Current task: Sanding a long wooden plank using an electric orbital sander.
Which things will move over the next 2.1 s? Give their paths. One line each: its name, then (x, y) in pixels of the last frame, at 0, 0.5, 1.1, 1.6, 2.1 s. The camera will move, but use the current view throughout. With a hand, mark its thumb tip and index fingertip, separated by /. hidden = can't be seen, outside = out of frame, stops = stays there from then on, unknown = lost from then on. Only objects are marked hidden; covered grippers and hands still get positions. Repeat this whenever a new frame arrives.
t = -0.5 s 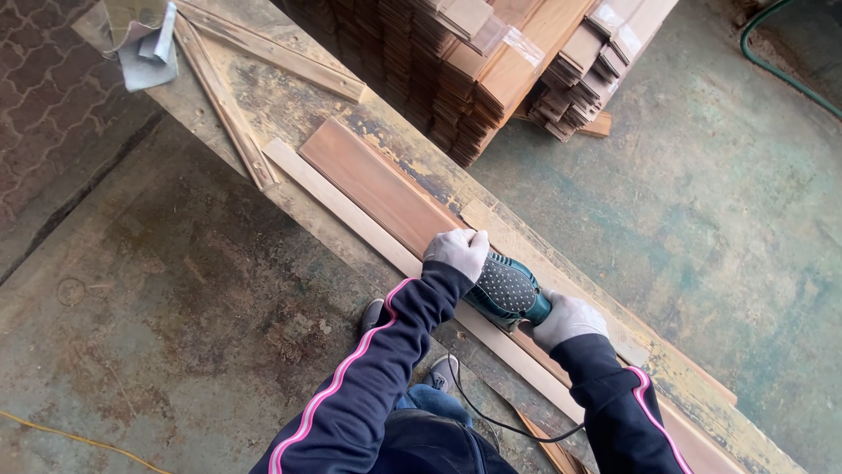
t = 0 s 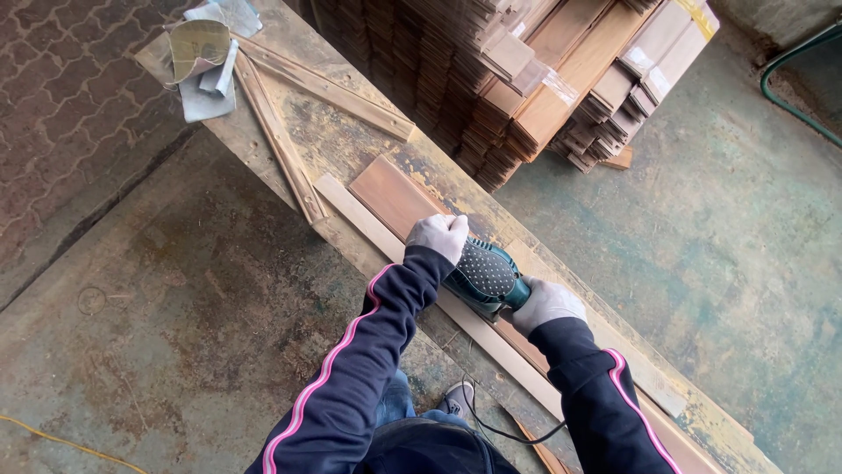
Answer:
teal electric orbital sander: (484, 274) (433, 215) (386, 172) (420, 182) (467, 245)
left hand: (461, 215)/(459, 233) (406, 159)/(408, 185) (367, 137)/(366, 139) unknown
right hand: (503, 311)/(512, 286) (449, 251)/(461, 232) (424, 199)/(429, 200) (477, 238)/(476, 237) (487, 285)/(486, 279)

